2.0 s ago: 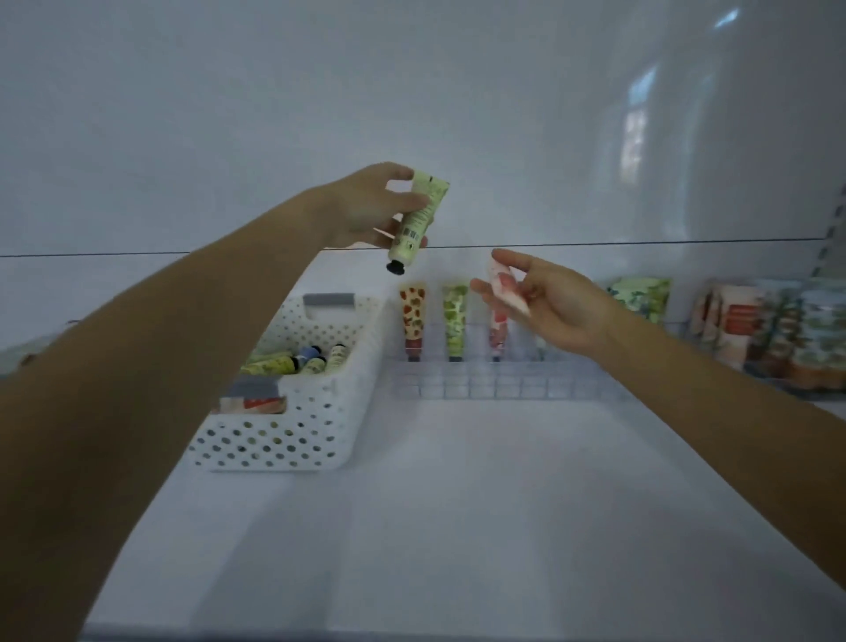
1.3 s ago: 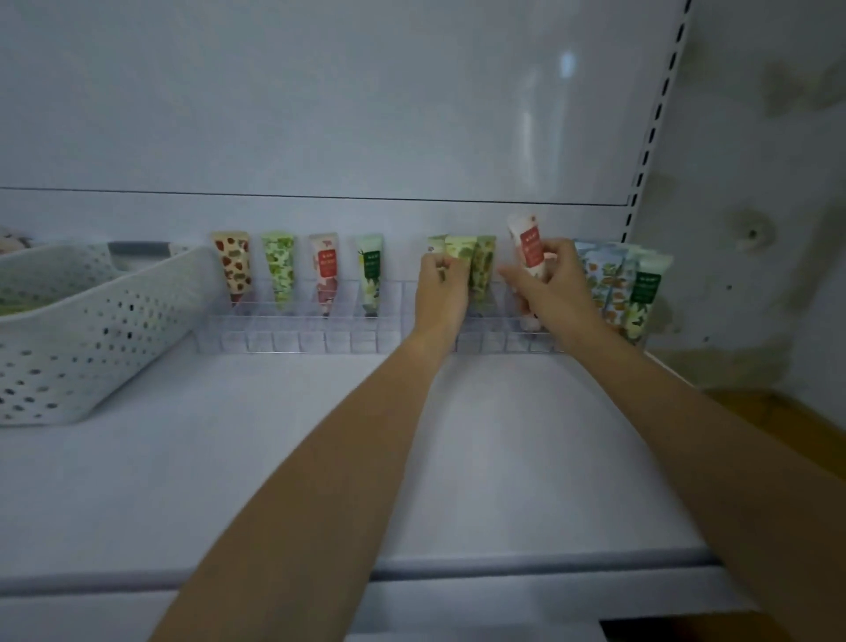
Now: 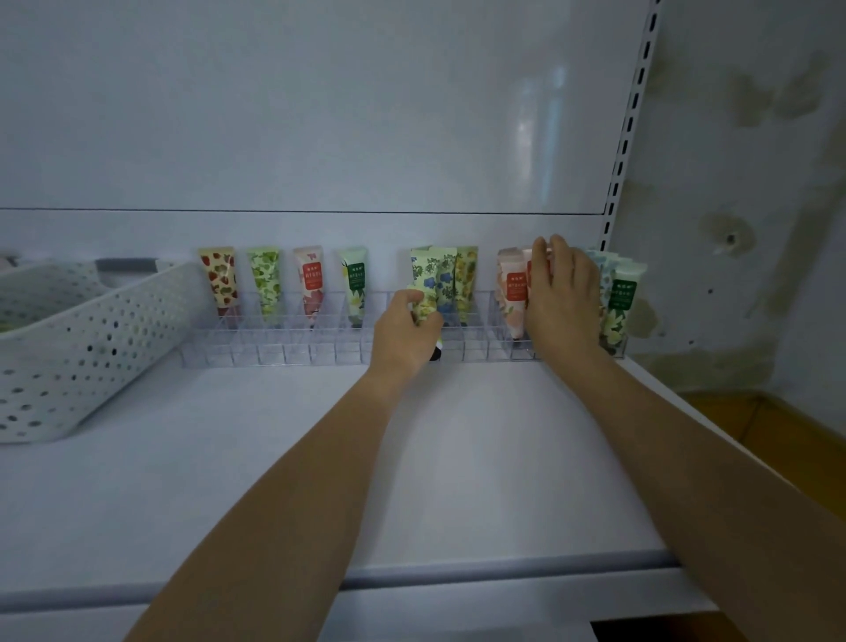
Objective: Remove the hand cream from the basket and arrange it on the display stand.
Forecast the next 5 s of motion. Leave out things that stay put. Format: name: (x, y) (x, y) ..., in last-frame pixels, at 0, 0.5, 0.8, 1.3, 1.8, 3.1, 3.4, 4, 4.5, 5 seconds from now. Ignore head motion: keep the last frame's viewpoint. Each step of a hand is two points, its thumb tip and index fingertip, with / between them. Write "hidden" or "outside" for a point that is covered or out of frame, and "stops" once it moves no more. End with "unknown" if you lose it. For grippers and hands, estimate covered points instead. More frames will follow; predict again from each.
yellow-green hand cream tube: (427, 304) (426, 305) (475, 337) (511, 255) (483, 280) hidden hidden hidden hidden hidden
yellow-green hand cream tube: (30, 340) (30, 340) (30, 340) (30, 340) (30, 340) (30, 340) (22, 351) (54, 297) (93, 174) (332, 225)
pink peach hand cream tube: hidden hidden hidden hidden hidden (52, 354) (52, 354) outside (70, 172) (402, 236)
left hand: (434, 308)/(423, 290) (434, 308)/(423, 289) (487, 318)/(482, 298) (459, 355)/(458, 320) (451, 344)/(452, 322) (64, 288)/(86, 282) (67, 338)/(87, 323) (74, 267)/(95, 250) (75, 150)/(48, 144) (329, 216)/(333, 219)
right hand: (539, 298)/(547, 237) (539, 299)/(552, 250) (478, 286)/(486, 282) (528, 220)/(532, 205) (496, 247)/(480, 245) (85, 288)/(89, 286) (52, 343)/(48, 342) (34, 350)/(15, 339) (176, 205)/(171, 203) (420, 222)/(419, 234)

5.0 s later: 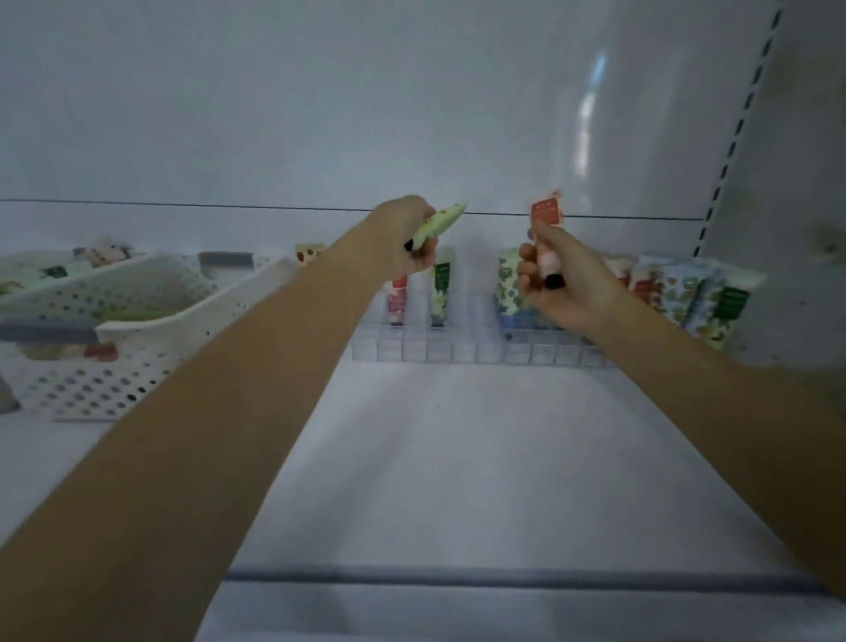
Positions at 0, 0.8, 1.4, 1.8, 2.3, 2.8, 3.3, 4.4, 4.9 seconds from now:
yellow-green hand cream tube: (438, 225) (490, 305) (529, 321) (579, 281) (568, 283) (555, 290) stops
pink peach hand cream tube: (547, 238) (617, 305) (627, 297) stops
yellow-green hand cream tube: hidden hidden hidden hidden hidden hidden hidden (147, 322) (152, 293)
left hand: (434, 217)/(439, 220) (477, 299)/(492, 311) (515, 312)/(541, 324) (503, 310)/(503, 313) (499, 330)/(490, 328) (499, 330)/(490, 325) (408, 236)/(411, 231) (148, 332)/(162, 303) (154, 275)/(165, 270)
right hand: (528, 224)/(528, 237) (607, 310)/(628, 276) (557, 293)/(551, 278) (603, 259)/(618, 250) (585, 254)/(586, 242) (581, 300)/(567, 268) (534, 311)/(523, 271) (193, 326)/(168, 326) (194, 337)/(181, 330)

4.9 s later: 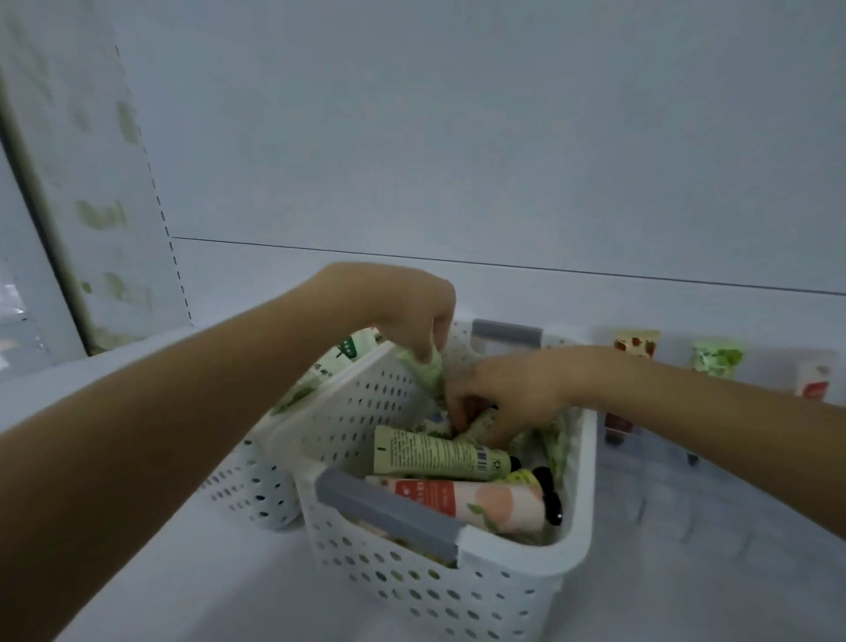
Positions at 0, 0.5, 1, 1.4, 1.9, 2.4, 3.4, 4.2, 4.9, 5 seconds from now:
yellow-green hand cream tube: (426, 371) (469, 295) hidden hidden hidden hidden hidden hidden hidden hidden
yellow-green hand cream tube: (478, 425) (477, 359) outside outside outside outside hidden hidden hidden hidden
green and blue hand cream tube: (435, 422) (435, 422) (435, 422) (435, 422) (435, 422) (435, 422) (435, 422) (435, 422) (435, 422) (453, 426)
left hand: (435, 353)/(440, 343) (447, 236)/(440, 258) outside/(797, 195) outside outside outside outside outside (453, 370)/(472, 353) (464, 408)/(476, 385)
right hand: (470, 441)/(453, 426) (459, 340)/(445, 332) outside outside outside outside outside outside (508, 406)/(484, 400) (520, 423)/(485, 417)

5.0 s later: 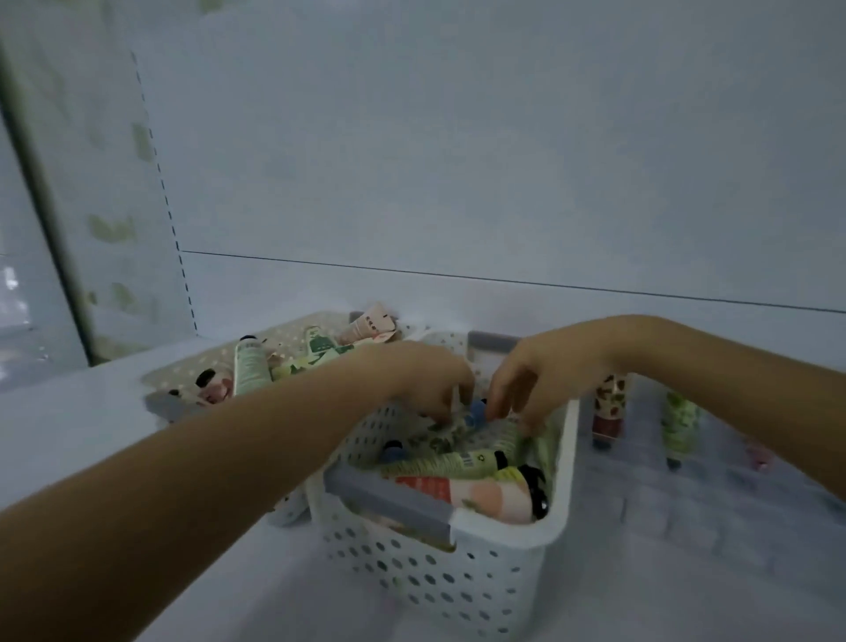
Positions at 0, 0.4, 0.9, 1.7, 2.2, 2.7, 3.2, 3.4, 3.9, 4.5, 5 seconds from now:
green and blue hand cream tube: (448, 430) (461, 403) (446, 304) outside outside outside outside outside outside outside outside
green and blue hand cream tube: (496, 436) (503, 438) (525, 300) outside outside outside outside outside hidden hidden hidden
left hand: (458, 413)/(470, 392) (464, 409)/(470, 372) (462, 288)/(443, 284) outside outside outside outside outside outside outside outside
right hand: (510, 426)/(478, 421) (509, 444)/(474, 440) (519, 283)/(494, 283) outside outside outside outside outside outside outside outside

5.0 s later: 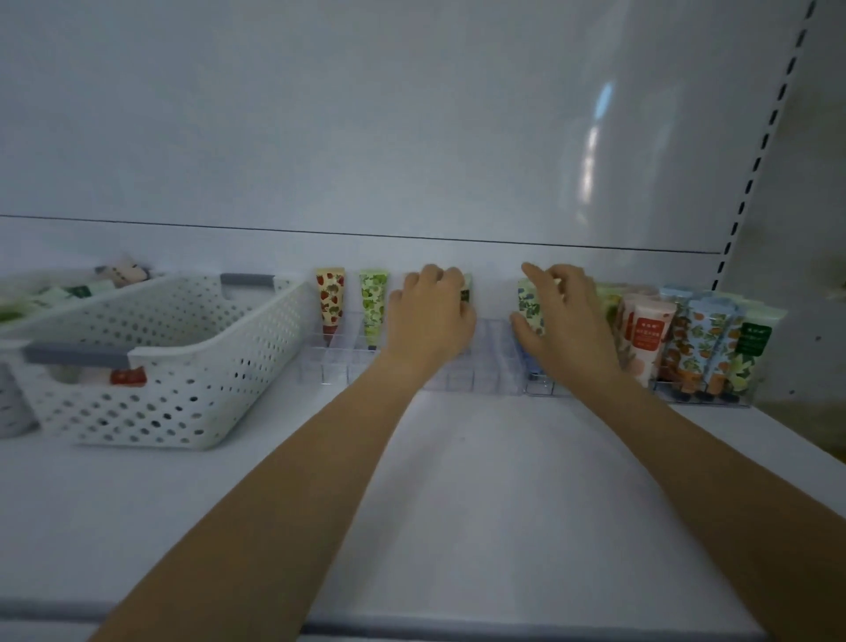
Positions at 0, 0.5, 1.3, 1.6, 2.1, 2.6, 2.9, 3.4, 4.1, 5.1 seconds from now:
yellow-green hand cream tube: hidden hidden (190, 343) (149, 286) (165, 202) (387, 287) (510, 334) (522, 358) (522, 362) (561, 342)
yellow-green hand cream tube: hidden hidden (212, 362) (190, 336) (297, 235) (509, 249) (660, 259) (634, 302) (610, 331) (622, 313)
left hand: (461, 293)/(456, 273) (196, 260)/(206, 246) (200, 363)/(222, 344) (196, 297)/(194, 269) (199, 175)/(213, 153) (410, 256)/(393, 239) (515, 314)/(490, 291) (525, 340)/(502, 313) (526, 348)/(512, 319) (488, 336)/(491, 304)
right hand: (519, 316)/(532, 270) (253, 274)/(256, 280) (234, 367)/(221, 363) (223, 331)/(203, 323) (289, 210)/(274, 204) (495, 270)/(494, 277) (628, 267)/(653, 269) (594, 318)/(641, 295) (607, 329)/(614, 262) (550, 333)/(533, 324)

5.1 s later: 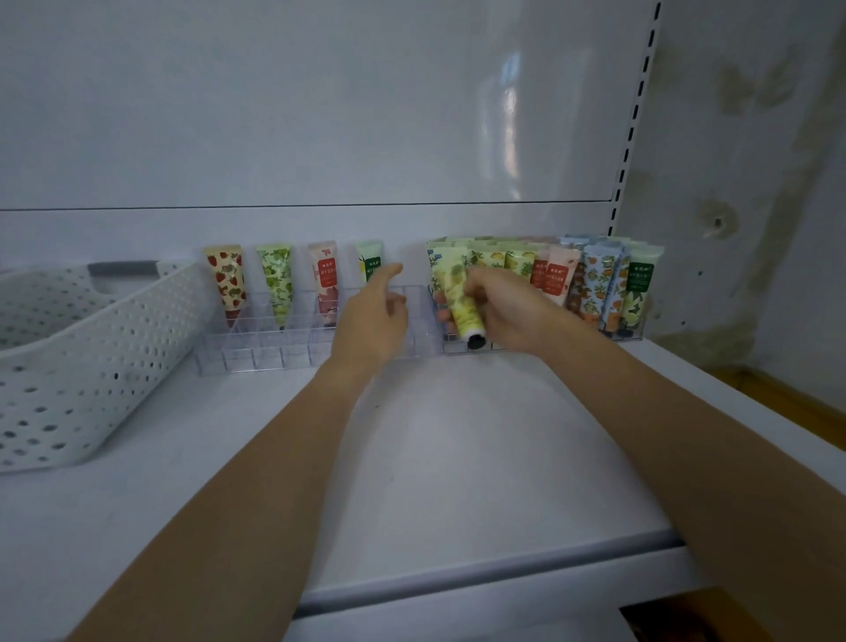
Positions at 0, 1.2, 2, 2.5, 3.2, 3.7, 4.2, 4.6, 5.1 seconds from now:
yellow-green hand cream tube: (459, 297) (499, 293) (488, 304) stops
green and blue hand cream tube: hidden hidden hidden hidden outside (61, 280) (98, 170) (365, 223) (392, 282)
green and blue hand cream tube: hidden hidden hidden hidden (61, 396) (70, 173) (276, 221) (471, 207) (477, 259)
left hand: (398, 301)/(400, 268) (406, 326)/(406, 311) (49, 229)/(64, 211) (41, 301)/(64, 282) outside/(57, 383) (29, 294)/(10, 285) (138, 212)/(117, 209) (396, 238)/(383, 248) (417, 285)/(378, 255)
right hand: (457, 291)/(440, 284) (484, 275)/(504, 239) (175, 260)/(157, 226) (69, 309)/(82, 304) (70, 387)/(35, 396) (84, 222)/(85, 215) (263, 219)/(237, 223) (464, 213)/(469, 213) (468, 269)/(493, 215)

